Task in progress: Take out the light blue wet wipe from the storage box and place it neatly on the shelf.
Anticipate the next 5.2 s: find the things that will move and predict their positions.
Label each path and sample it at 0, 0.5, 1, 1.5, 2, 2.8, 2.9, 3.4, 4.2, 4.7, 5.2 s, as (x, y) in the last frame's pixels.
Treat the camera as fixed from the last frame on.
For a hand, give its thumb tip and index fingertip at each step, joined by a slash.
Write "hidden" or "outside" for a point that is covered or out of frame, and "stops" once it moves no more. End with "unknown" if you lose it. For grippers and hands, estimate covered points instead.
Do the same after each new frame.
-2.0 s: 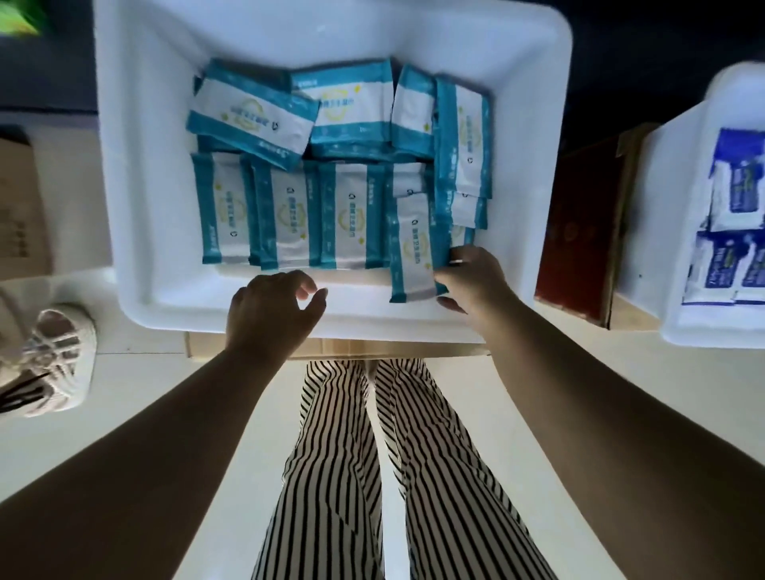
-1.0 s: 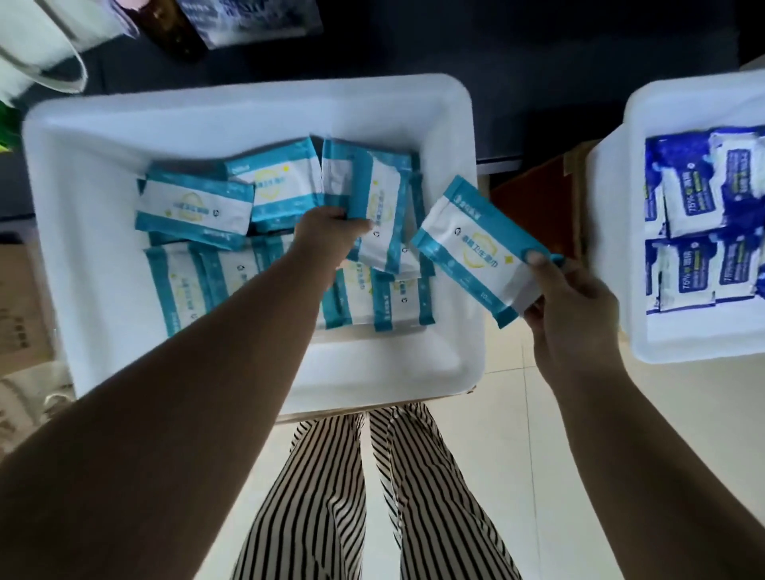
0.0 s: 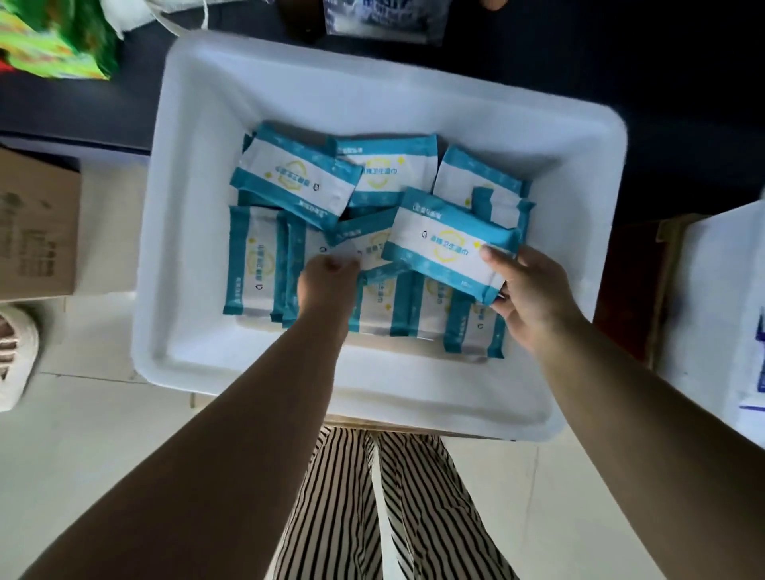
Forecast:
light blue wet wipe pack: (451, 244) (606, 215) hidden hidden hidden hidden hidden hidden hidden hidden hidden
light blue wet wipe pack: (368, 249) (362, 212) hidden hidden hidden hidden hidden hidden hidden hidden hidden
left hand: (354, 259)/(351, 273) (295, 202)/(292, 204) unknown
right hand: (476, 248)/(478, 242) (709, 218)/(706, 200) unknown

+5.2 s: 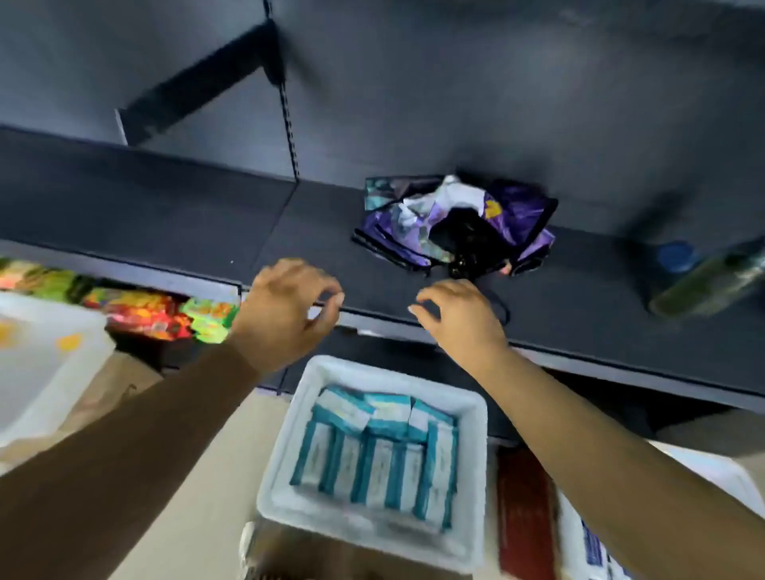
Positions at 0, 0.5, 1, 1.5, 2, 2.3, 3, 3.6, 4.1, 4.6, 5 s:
light blue wet wipe pack: (439, 471) (439, 471) (428, 454) (422, 459) (467, 453) (468, 456) (475, 445) (597, 278) hidden outside outside
light blue wet wipe pack: hidden hidden (434, 492) (434, 492) (434, 492) (411, 462) (414, 441) (429, 265) outside outside outside
left hand: (339, 291)/(338, 291) (358, 502)/(350, 513) (354, 507)/(341, 521) (361, 506)/(345, 519) (424, 510)/(416, 520) (382, 452)/(386, 455) (392, 431)/(401, 431) (440, 278)/(397, 228) outside outside outside
right hand: (409, 309)/(417, 311) (441, 468)/(450, 466) (427, 461)/(435, 478) (425, 450)/(440, 448) (469, 457)/(473, 452) (478, 448)/(480, 453) (489, 441)/(490, 443) (572, 284)/(569, 267) outside outside outside

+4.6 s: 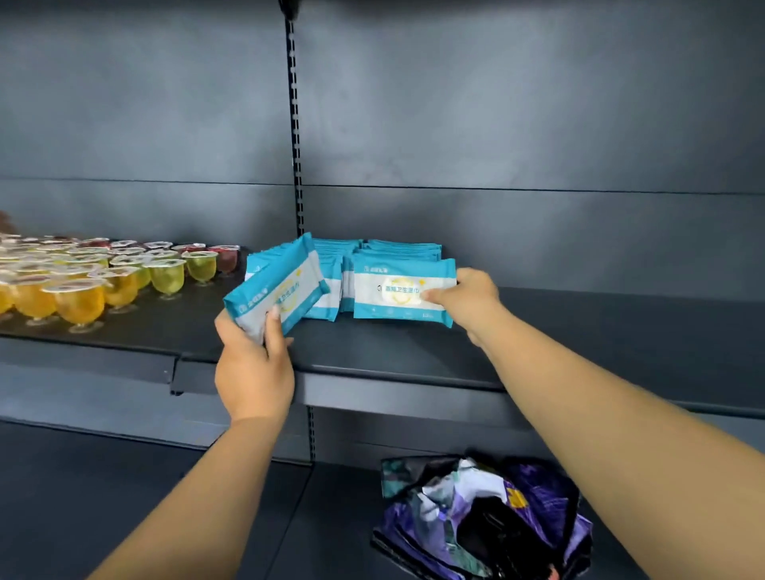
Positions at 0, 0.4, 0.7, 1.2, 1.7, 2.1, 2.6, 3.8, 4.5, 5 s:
light blue wet wipe pack: (404, 289) (380, 288) (364, 303) (364, 303) hidden hidden hidden hidden hidden hidden
light blue wet wipe pack: (279, 291) (283, 291) (298, 289) (396, 284) (385, 289) stops
left hand: (268, 306)/(236, 309) (273, 307)/(239, 309) (286, 299)/(245, 308) (342, 356)/(329, 346) (334, 356)/(322, 345) (334, 358)/(322, 345) (336, 356)/(322, 346) outside outside outside
right hand: (418, 292)/(429, 281) (403, 286)/(424, 272) (377, 238)/(398, 227) (406, 275)/(416, 262) (389, 277)/(412, 263) (398, 275)/(430, 262) (406, 316)/(418, 307) outside outside outside

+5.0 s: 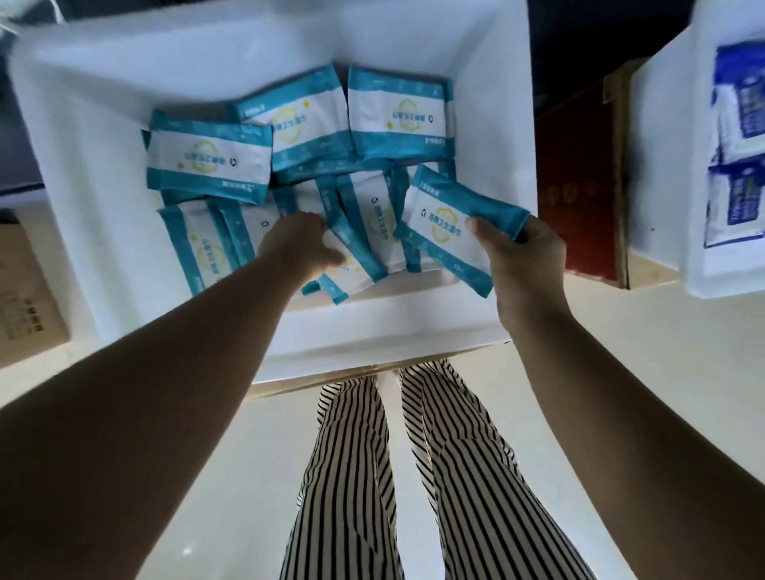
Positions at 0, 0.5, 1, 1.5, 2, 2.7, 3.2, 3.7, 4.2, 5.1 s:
light blue wet wipe pack: (336, 243) (244, 48) hidden hidden hidden hidden hidden hidden hidden hidden
left hand: (344, 251)/(319, 226) (221, 53)/outside unknown

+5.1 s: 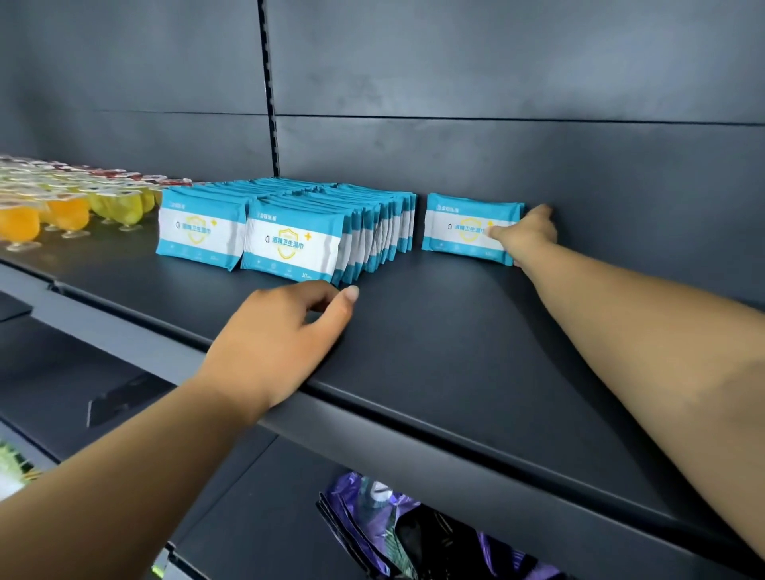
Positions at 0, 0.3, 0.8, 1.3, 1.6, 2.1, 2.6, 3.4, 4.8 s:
left hand: (353, 285)/(345, 315) (350, 274)/(348, 286) (173, 529)/(239, 474) outside outside outside outside outside outside
right hand: (486, 228)/(529, 214) (500, 231)/(517, 227) (321, 514)/(351, 496) outside outside outside outside outside unknown

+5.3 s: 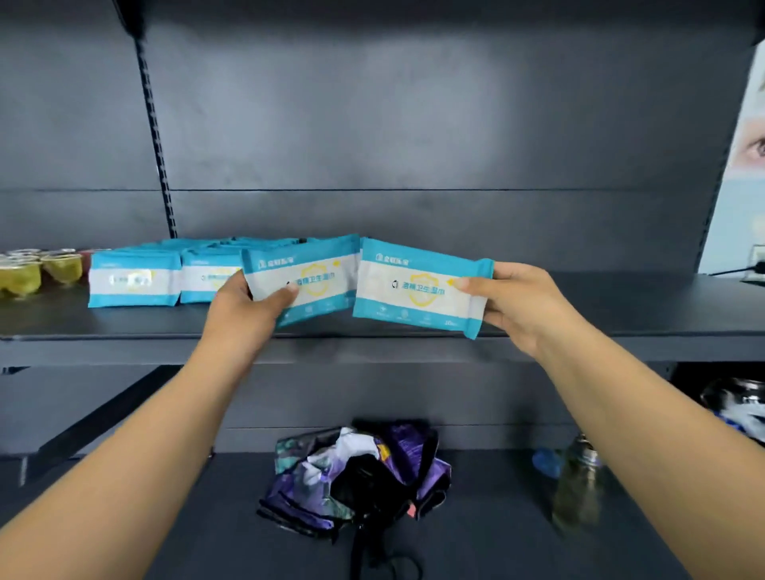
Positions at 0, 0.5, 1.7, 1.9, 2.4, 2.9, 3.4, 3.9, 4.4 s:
light blue wet wipe pack: (422, 287) (393, 237) (338, 253) (338, 253) (338, 253) hidden hidden hidden hidden
light blue wet wipe pack: (305, 280) (258, 255) (287, 260) (296, 266) (361, 239) (340, 257) (335, 259) (294, 266) hidden
left hand: (295, 281)/(287, 268) (252, 258)/(239, 261) (271, 263)/(262, 270) (279, 263)/(263, 272) (285, 290)/(279, 299) (283, 301)/(281, 310) (281, 300)/(280, 311) (268, 339)/(271, 327) outside/(242, 572)
right hand: (454, 283)/(454, 273) (407, 232)/(410, 225) (325, 192)/(331, 220) (305, 233)/(306, 236) (369, 236)/(371, 222) (346, 249)/(353, 239) (349, 250)/(358, 230) (315, 342)/(325, 330) (329, 535)/(340, 532)

